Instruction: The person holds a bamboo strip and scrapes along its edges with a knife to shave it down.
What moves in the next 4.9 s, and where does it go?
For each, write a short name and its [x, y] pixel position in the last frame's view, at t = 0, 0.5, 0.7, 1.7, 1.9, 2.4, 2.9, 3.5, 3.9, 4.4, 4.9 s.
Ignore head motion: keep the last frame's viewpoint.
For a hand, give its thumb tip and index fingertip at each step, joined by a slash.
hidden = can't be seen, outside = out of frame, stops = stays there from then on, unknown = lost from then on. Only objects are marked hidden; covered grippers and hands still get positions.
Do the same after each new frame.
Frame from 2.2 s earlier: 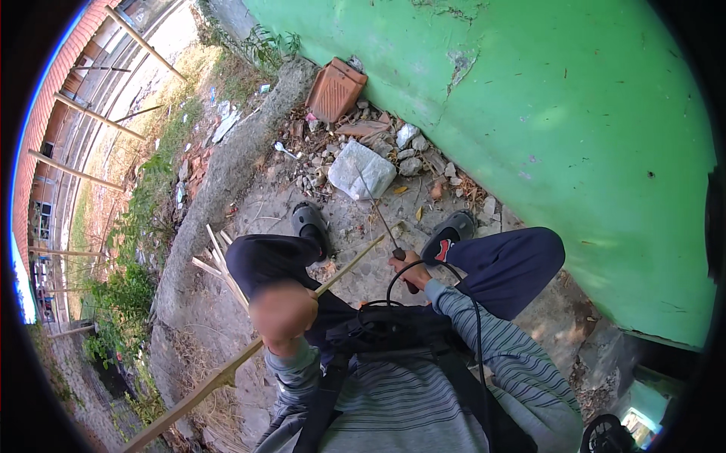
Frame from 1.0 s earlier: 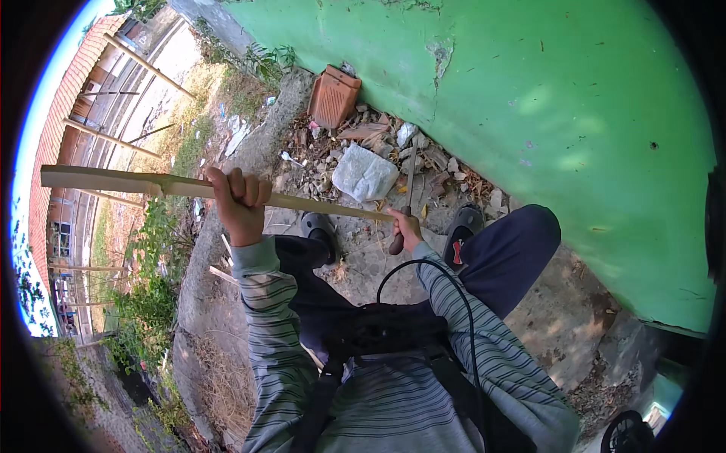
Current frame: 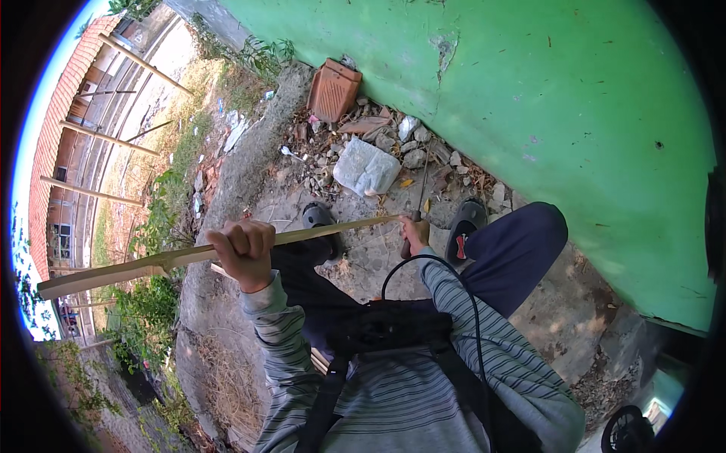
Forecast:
long bamboo strip: [280, 238] [276, 253] [278, 255] [278, 257] [277, 261] [289, 266] [299, 273] [296, 278] [298, 281] [287, 277] [288, 285]
long knife with dark handle: [422, 193] [453, 175] [455, 166] [405, 196] [360, 203] [347, 213] [345, 215] [375, 209] [365, 215] [370, 207] [373, 208]
left hand: [201, 235]/[237, 255] [200, 254]/[233, 274] [204, 257]/[236, 277] [203, 261]/[237, 280] [205, 267]/[237, 285] [227, 294]/[248, 299] [237, 305]/[257, 308] [241, 315]/[257, 314] [250, 318]/[261, 319] [227, 295]/[250, 307] [234, 308]/[252, 315]
right hand: [400, 215]/[402, 221] [427, 207]/[430, 215] [429, 202]/[433, 208] [399, 223]/[407, 230] [374, 253]/[382, 251] [369, 266]/[376, 264] [372, 266]/[381, 264] [387, 256]/[393, 254] [382, 259]/[390, 259] [384, 253]/[390, 251] [390, 250]/[396, 249]

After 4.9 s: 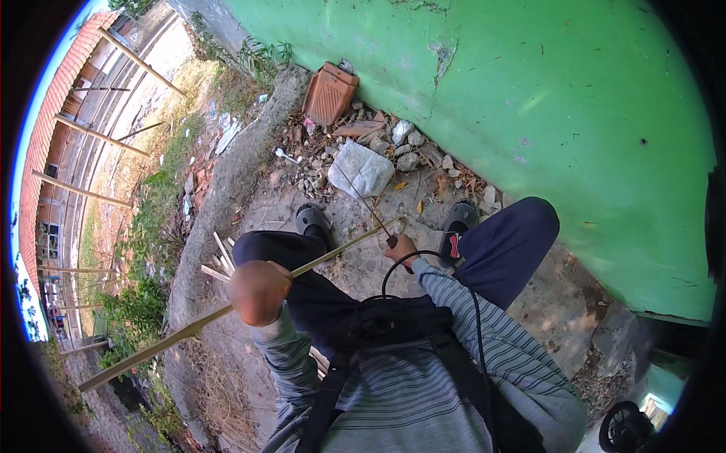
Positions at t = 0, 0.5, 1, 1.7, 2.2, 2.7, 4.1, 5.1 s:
long bamboo strip: [297, 272] [307, 274] [295, 278] [295, 266] [298, 267] [296, 265] [292, 278] [281, 279]
long knife with dark handle: [369, 208] [378, 207] [415, 192] [423, 188] [365, 204] [386, 196] [372, 213] [372, 215]
left hand: [242, 294]/[257, 305] [255, 298]/[264, 305] [240, 291]/[257, 302] [237, 282]/[254, 296] [240, 286]/[255, 299] [239, 287]/[255, 298] [221, 299]/[263, 307] [210, 294]/[246, 302]
right hand: [385, 250]/[391, 249] [393, 248]/[401, 246] [411, 229]/[419, 233] [425, 222]/[435, 221] [384, 237]/[389, 222] [394, 236]/[402, 239] [387, 253]/[393, 252] [388, 254]/[395, 253]

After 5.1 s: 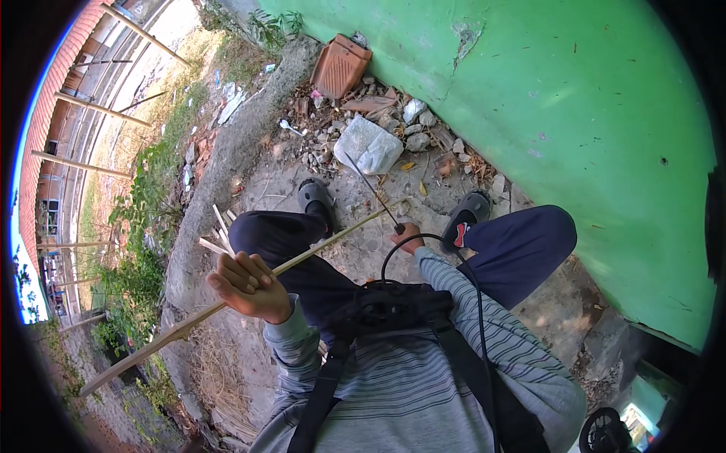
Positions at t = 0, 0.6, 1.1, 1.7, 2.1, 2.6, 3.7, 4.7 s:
long bamboo strip: [281, 268] [281, 270] [273, 264] [270, 274] [264, 276] [258, 275] stops
long knife with dark handle: [377, 196] [388, 199] [390, 203] [366, 216] [382, 217] [381, 218] [376, 219] [387, 220]
left hand: [206, 284]/[244, 292] [209, 283]/[247, 292] [198, 273]/[233, 285] [195, 280]/[229, 294] [194, 281]/[224, 299] [187, 283]/[217, 297] stops
right hand: [390, 237]/[398, 236] [402, 239]/[407, 237] [403, 242]/[411, 239] [388, 245]/[396, 248] [397, 243]/[406, 249] [401, 245]/[408, 245] [400, 249]/[405, 247] [406, 250]/[413, 253]

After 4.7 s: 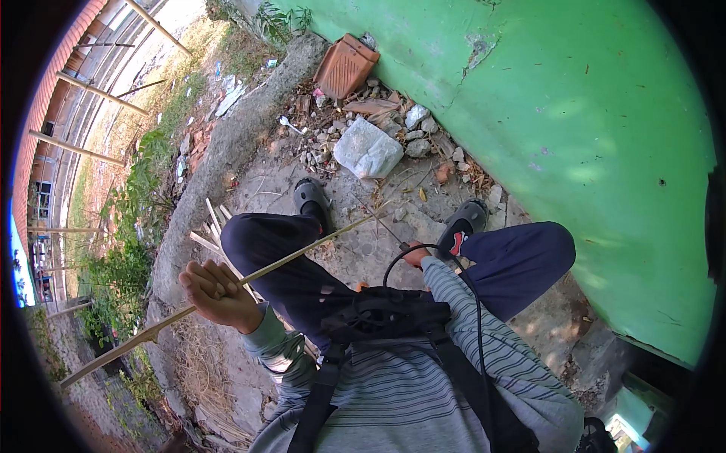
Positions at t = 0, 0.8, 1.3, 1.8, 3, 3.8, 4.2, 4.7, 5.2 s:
long bamboo strip: [254, 275] [246, 276] [244, 276] [244, 275] [255, 273] [292, 292] [282, 295] stops
long knife with dark handle: [383, 224] [387, 225] [391, 222] [390, 220] [370, 208] [339, 211] [333, 217] [334, 214] [339, 215]
left hand: [181, 276]/[209, 296] [169, 275]/[196, 294] [169, 275]/[196, 293] [169, 275]/[196, 292] [185, 272]/[214, 293] [240, 311]/[267, 326] [229, 311]/[255, 328] [233, 315]/[256, 325] [230, 320]/[250, 329]
right hand: [402, 255]/[408, 258] [396, 234]/[411, 252] [401, 233]/[418, 252] [401, 232]/[415, 251] [387, 244]/[404, 246] [364, 261]/[373, 258] stops

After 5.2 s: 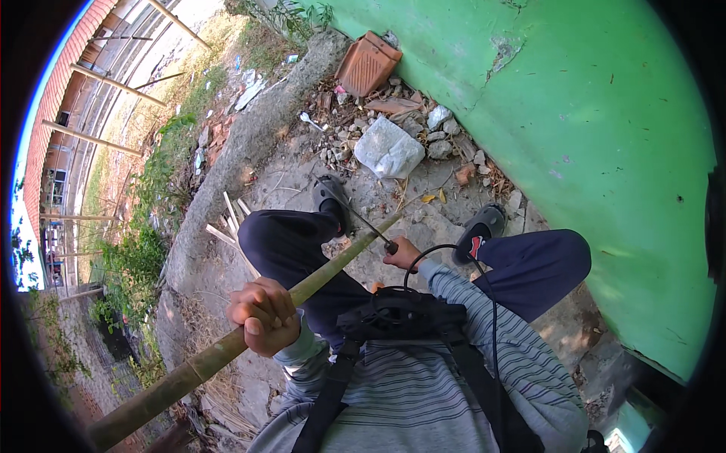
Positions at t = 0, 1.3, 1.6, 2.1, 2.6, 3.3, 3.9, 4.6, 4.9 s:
long bamboo strip: [299, 293] [302, 295] [311, 295] [313, 294] [317, 285] [323, 292] [328, 298] [245, 278] [198, 202]
long knife with dark handle: [357, 215] [343, 219] [371, 217] [385, 211] [374, 213] [369, 206] [385, 213] [400, 214] [403, 212]
left hand: [247, 322]/[267, 330] [254, 328]/[273, 327] [271, 336]/[281, 329] [285, 324]/[247, 283] [272, 325]/[257, 305] [257, 366]/[298, 349] [260, 369]/[307, 358] [217, 272]/[235, 243] [203, 202]/[226, 175]
right hand: [384, 261]/[393, 258] [381, 259]/[387, 254] [395, 255]/[403, 252] [394, 252]/[401, 252] [388, 251]/[396, 249] [386, 256]/[393, 253] [404, 252]/[412, 253] [412, 248]/[421, 252] [416, 249]/[426, 251]

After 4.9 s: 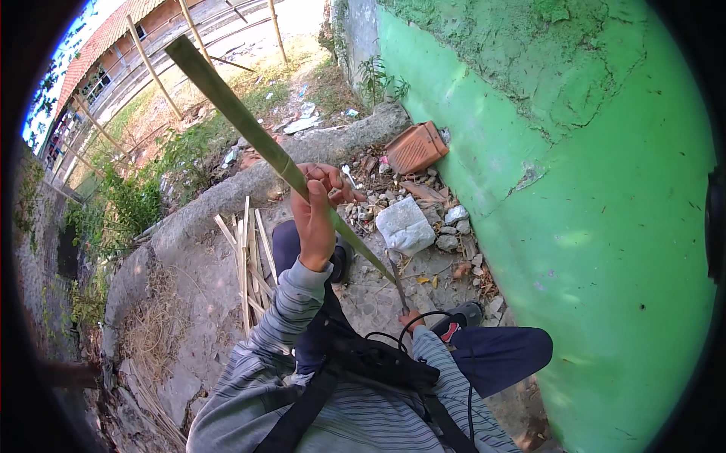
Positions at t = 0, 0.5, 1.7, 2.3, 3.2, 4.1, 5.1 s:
long bamboo strip: [298, 181] [339, 153] [372, 125] [275, 197] [341, 276] [331, 289] [326, 289]
long knife with dark handle: [398, 283] [401, 289] [404, 293] [414, 287] [392, 241] [353, 251] [357, 247]
left hand: [309, 183]/[326, 176] [352, 144]/[358, 148] [375, 69]/[369, 106] [280, 171]/[286, 201] [291, 304]/[290, 312] [274, 325]/[281, 332] [259, 311]/[275, 330]
right hand: [397, 318]/[405, 323] [404, 316]/[408, 321] [405, 323]/[411, 325] [409, 312]/[413, 316] [397, 283]/[404, 285] [378, 297]/[388, 299] [379, 291]/[384, 291]

